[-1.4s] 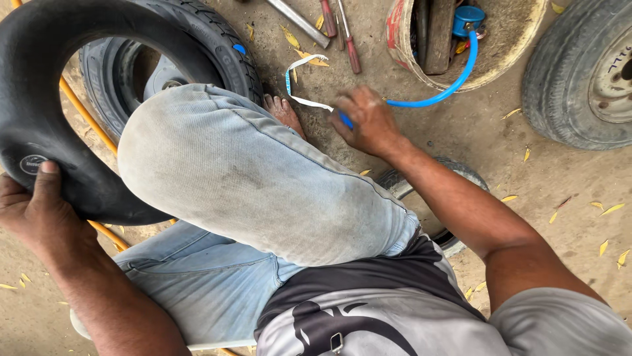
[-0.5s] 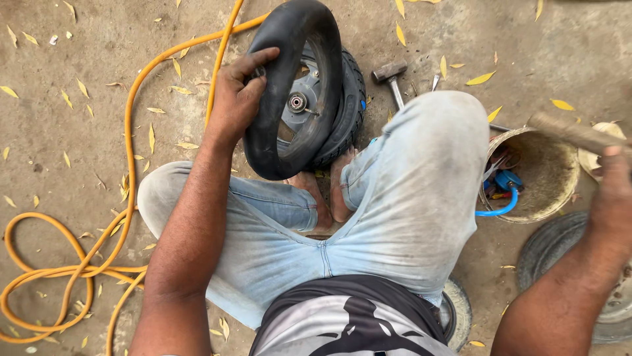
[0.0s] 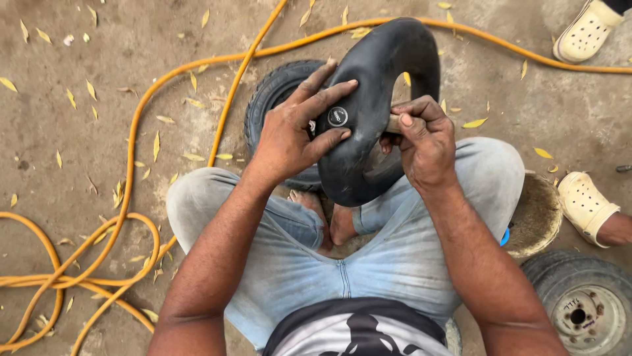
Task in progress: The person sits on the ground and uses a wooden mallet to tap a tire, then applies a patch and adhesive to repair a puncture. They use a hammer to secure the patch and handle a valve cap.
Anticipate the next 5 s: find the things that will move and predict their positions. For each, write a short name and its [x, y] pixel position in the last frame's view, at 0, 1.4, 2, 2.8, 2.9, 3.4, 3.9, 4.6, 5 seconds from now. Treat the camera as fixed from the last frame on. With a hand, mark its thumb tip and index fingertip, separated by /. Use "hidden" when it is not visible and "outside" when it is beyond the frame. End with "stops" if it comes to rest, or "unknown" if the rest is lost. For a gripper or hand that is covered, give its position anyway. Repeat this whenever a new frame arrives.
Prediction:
black rubber inner tube: [370, 109] [328, 118] [322, 119] [292, 76] [291, 85] [300, 80] [296, 85] [293, 112] [291, 106]
thick wooden stick: [397, 124] [334, 111] [328, 108] [306, 74] [302, 81] [313, 87] [312, 79] [297, 88] [300, 85]
grey metal pipe: hidden hidden [549, 201] [371, 98] [318, 97] [342, 89] [455, 101] [321, 96] [371, 61]
left hand: [346, 137]/[350, 83] [339, 124]/[328, 96] [332, 121]/[321, 92] [289, 90]/[283, 60] [288, 92]/[284, 63] [295, 95]/[290, 69] [296, 94]/[286, 65] [302, 97]/[278, 73] [303, 104]/[276, 79]
right hand: [402, 116]/[395, 114] [432, 177]/[447, 178] [552, 184]/[554, 185] [331, 118]/[347, 108] [321, 122]/[337, 114] [328, 124]/[347, 114] [374, 112]/[377, 104] [342, 116]/[355, 115] [357, 111]/[368, 103]

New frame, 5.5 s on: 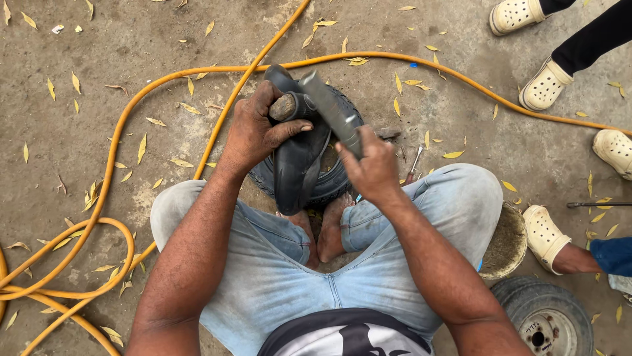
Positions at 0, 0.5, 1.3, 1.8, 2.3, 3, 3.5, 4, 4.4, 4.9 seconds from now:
black rubber inner tube: [298, 140] [301, 119] [299, 119] [308, 132] [296, 127] [291, 111] [282, 102] [281, 133] [339, 133] [333, 151]
thick wooden stick: [290, 106] [289, 101] [295, 112] [251, 112] [341, 158] [479, 228] [479, 228] hidden hidden hidden
grey metal pipe: [333, 113] [387, 118] [461, 92] [328, 146] [554, 236] [495, 222] [471, 217] hidden hidden hidden
left hand: [312, 130]/[288, 99] [309, 120]/[283, 95] [308, 128]/[290, 95] [292, 144]/[281, 105] [272, 119]/[270, 114] [265, 130]/[270, 98] [259, 126]/[247, 81] [242, 92]/[270, 109] [314, 97]/[323, 91] [288, 171]/[297, 162]
right hand: [348, 142]/[360, 135] [348, 139]/[367, 130] [384, 126]/[392, 125] [337, 184]/[336, 164] [534, 208]/[533, 220] [406, 209]/[413, 204] [416, 191]/[428, 180] unknown

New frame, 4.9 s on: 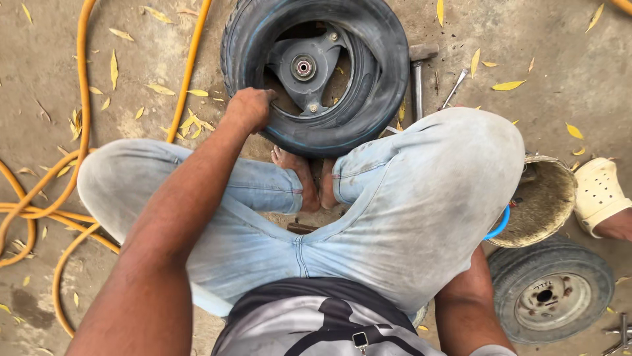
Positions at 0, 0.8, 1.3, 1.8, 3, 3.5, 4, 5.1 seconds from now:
black rubber inner tube: [331, 77] [292, 56] [291, 51] [296, 49] [311, 58] [312, 65] stops
small metal valve piece: hidden [319, 53] [305, 49] [330, 47] [315, 45] [308, 41] [313, 45] [304, 48]
left hand: [271, 104]/[284, 90] [292, 59]/[298, 9] [308, 60]/outside [313, 55]/[315, 51] [325, 61]/[325, 57] [320, 64]/[318, 52] [319, 66]/[323, 52] [319, 68]/[323, 56]
right hand: [464, 91]/[471, 90] [328, 52]/[325, 44] [314, 46]/[311, 37] [336, 57]/[339, 45] [311, 35]/[325, 24] [312, 35]/[330, 22] [307, 40]/[320, 35] [302, 46]/[322, 41]

